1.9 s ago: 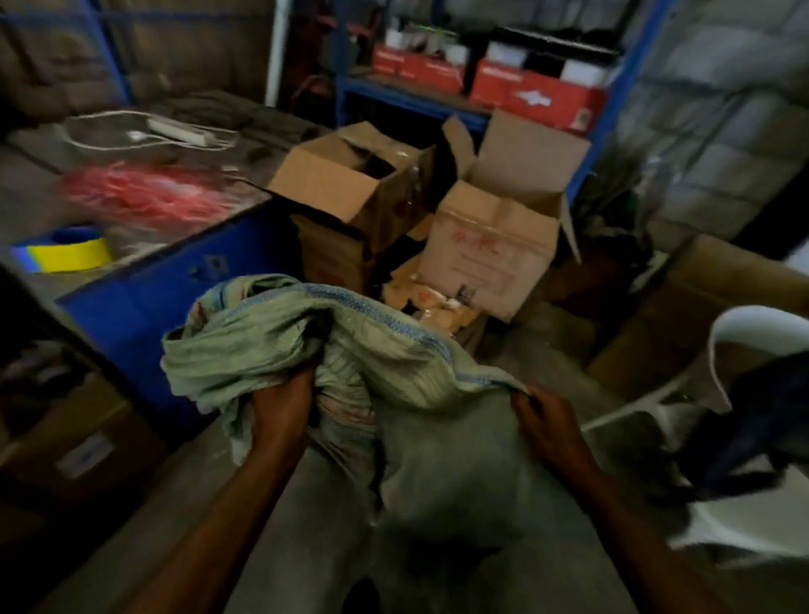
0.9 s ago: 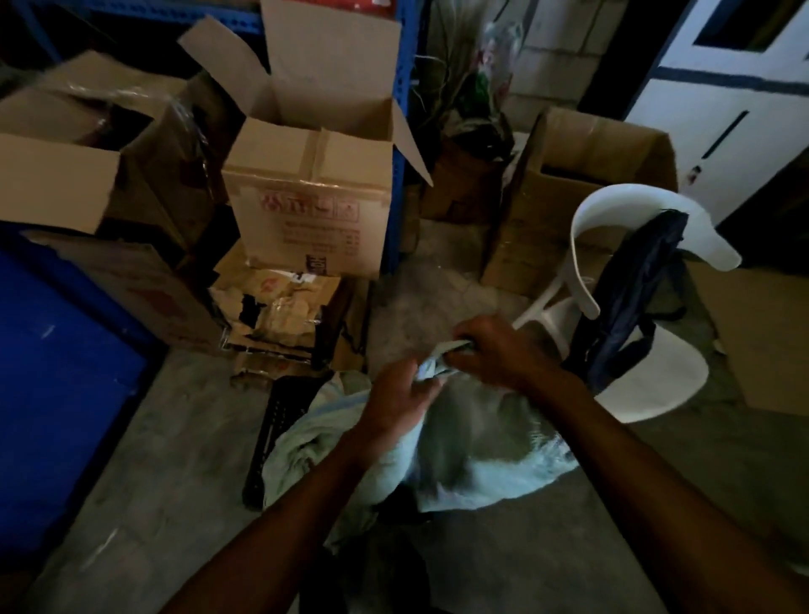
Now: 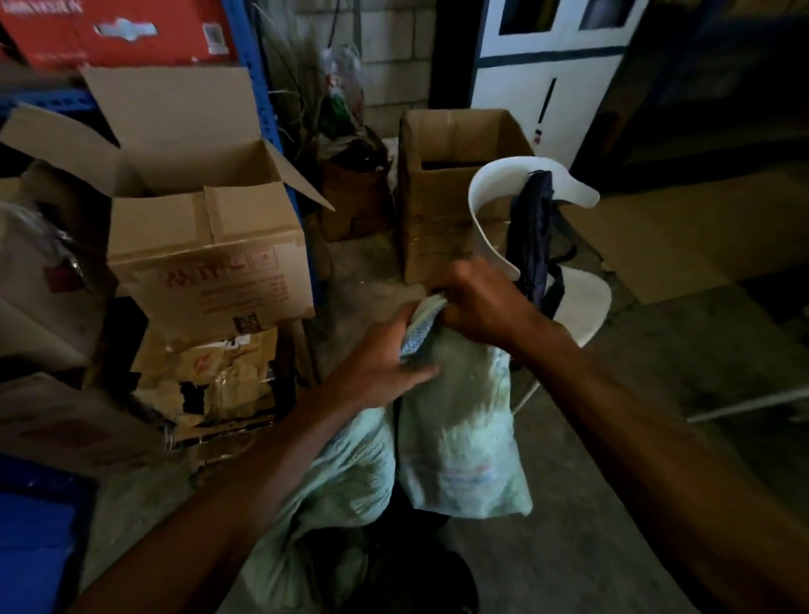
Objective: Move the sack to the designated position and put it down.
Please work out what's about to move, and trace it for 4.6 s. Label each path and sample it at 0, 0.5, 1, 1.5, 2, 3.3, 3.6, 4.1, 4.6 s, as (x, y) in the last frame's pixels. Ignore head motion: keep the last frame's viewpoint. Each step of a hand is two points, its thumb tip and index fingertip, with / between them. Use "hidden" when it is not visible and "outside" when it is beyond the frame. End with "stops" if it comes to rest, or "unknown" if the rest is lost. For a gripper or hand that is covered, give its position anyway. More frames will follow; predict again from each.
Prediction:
green woven sack: (417, 443) (398, 456) (392, 451) (396, 438) (365, 450) (263, 316) (222, 215) (164, 142) (294, 299)
left hand: (434, 357)/(426, 303) (426, 376)/(419, 341) (399, 341)/(377, 343) (415, 384)/(392, 301) (376, 348)/(369, 315) (36, 173)/(26, 158) outside outside (26, 172)/outside
right hand: (439, 310)/(435, 309) (462, 364)/(457, 356) (411, 418)/(445, 386) (424, 341)/(420, 342) (450, 382)/(452, 379) (401, 78)/(413, 105) outside (296, 244)/(242, 109) (225, 131)/(198, 130)

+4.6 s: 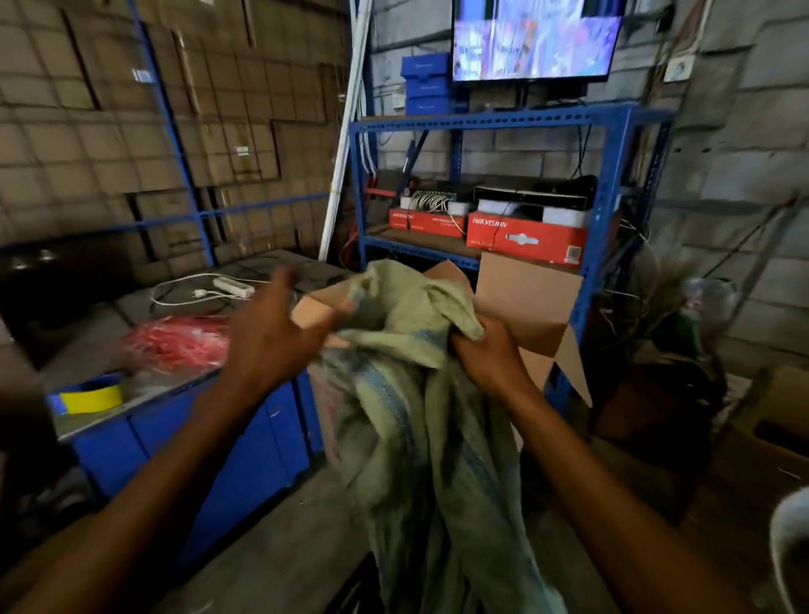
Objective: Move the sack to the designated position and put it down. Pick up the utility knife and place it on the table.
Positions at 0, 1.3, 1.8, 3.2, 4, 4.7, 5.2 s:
green woven sack: (423, 418) outside outside hidden outside outside outside
left hand: (358, 316)/(322, 291) outside unknown
right hand: (449, 323)/(437, 319) outside unknown

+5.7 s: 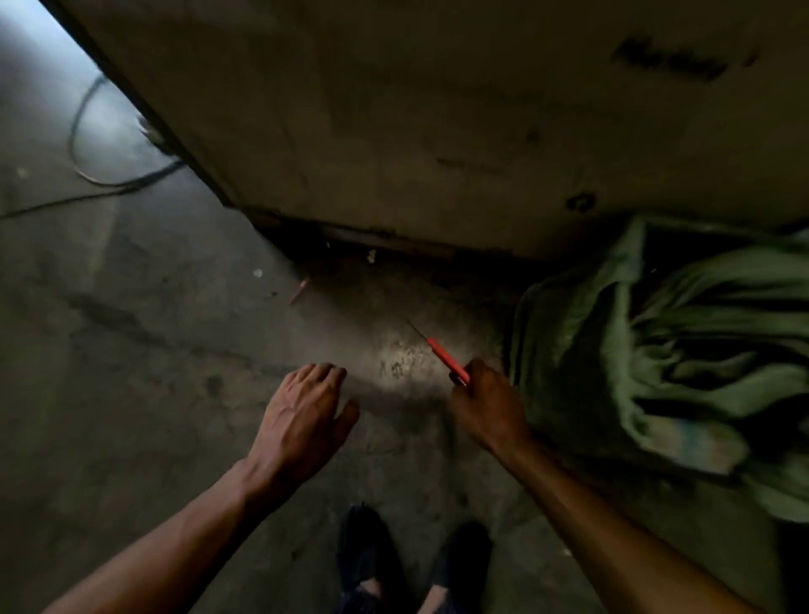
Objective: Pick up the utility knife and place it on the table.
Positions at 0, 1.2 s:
red utility knife: (449, 362) outside

